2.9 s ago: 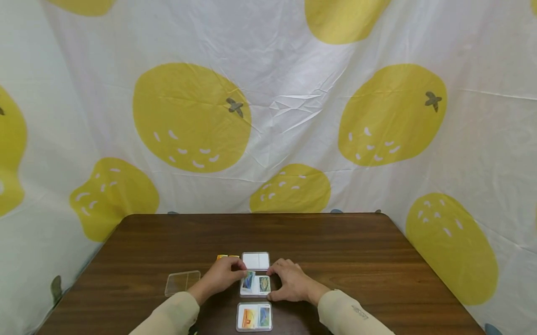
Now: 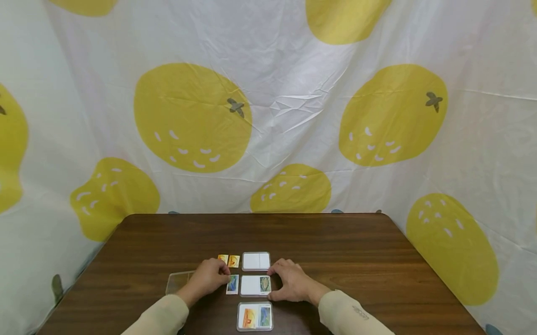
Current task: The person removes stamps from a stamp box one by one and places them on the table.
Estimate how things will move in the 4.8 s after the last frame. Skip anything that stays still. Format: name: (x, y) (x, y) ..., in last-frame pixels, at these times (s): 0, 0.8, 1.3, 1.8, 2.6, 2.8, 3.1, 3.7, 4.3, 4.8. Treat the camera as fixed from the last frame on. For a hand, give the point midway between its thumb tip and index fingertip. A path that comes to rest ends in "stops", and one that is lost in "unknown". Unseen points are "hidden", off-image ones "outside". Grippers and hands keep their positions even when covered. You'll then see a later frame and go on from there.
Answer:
left hand: (234, 272) (236, 267) (243, 263) (259, 262) (262, 267) (262, 268) (263, 270) stops

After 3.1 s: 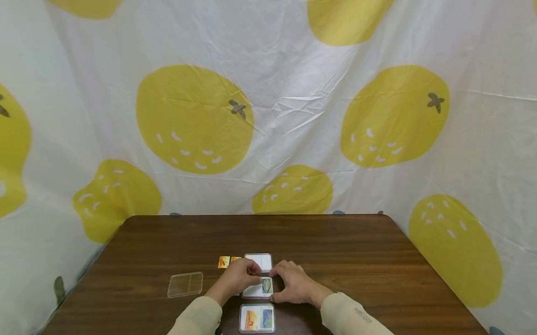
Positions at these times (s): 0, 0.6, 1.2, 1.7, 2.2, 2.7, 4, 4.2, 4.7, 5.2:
green landscape stamp: (267, 286) (267, 286) (266, 286) (266, 285) (266, 285) (265, 284) (264, 277) (262, 276) (255, 273) (240, 273)
left hand: (265, 272) (266, 273) (266, 275) (267, 274) (267, 275) (267, 275) (264, 267) (262, 265) (255, 262) (242, 261)

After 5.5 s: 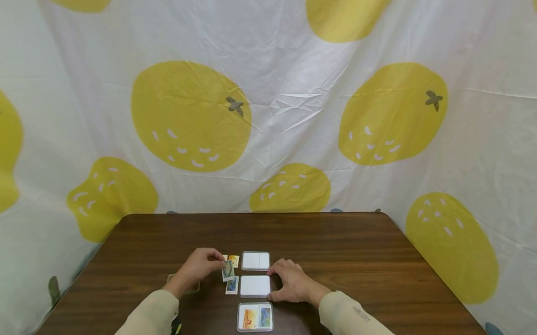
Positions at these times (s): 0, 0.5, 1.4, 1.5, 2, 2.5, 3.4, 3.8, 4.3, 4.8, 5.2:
green landscape stamp: (228, 271) (216, 277) (219, 284) stops
clear plastic stamp box lid: (182, 283) (182, 283) (182, 283) (182, 283) (182, 283) (184, 283) (186, 282) (185, 283) (185, 282) (190, 273) (203, 268)
left hand: (230, 259) (220, 265) (222, 271) (222, 272) (223, 267) (214, 267) (185, 274) (185, 277) (188, 278) (193, 270) (206, 265)

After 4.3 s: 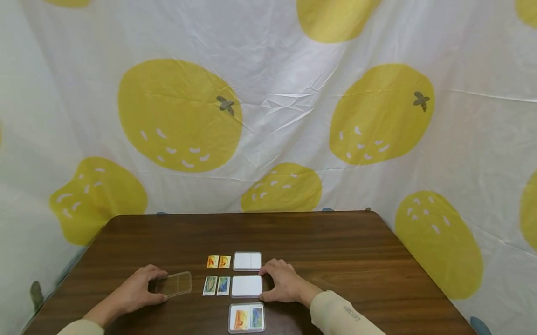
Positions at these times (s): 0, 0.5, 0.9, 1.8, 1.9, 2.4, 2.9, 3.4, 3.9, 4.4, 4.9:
clear plastic stamp box lid: (174, 285) (179, 275) (193, 270) (228, 270) (232, 270) (243, 273) (246, 275) (247, 281) (247, 285) stops
left hand: (178, 280) (183, 271) (196, 266) (232, 265) (235, 266) (242, 269) (245, 270) (245, 274) (245, 277) stops
right hand: (263, 280) (263, 279) (265, 272) (257, 264) (255, 264) (256, 267) (258, 270) (259, 274) (258, 277) stops

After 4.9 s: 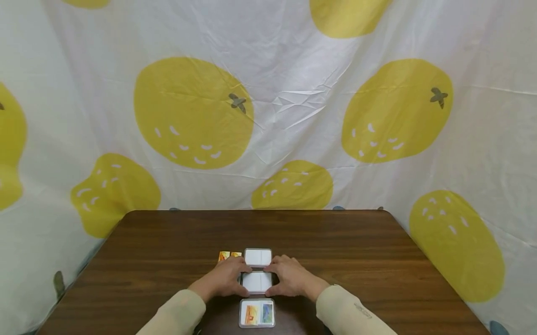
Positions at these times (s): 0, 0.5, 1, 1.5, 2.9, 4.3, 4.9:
left hand: (254, 277) (254, 276) (255, 276) (254, 271) (253, 294) (255, 305) (255, 305)
right hand: (268, 275) (267, 275) (267, 275) (267, 273) (274, 298) (272, 305) (271, 305)

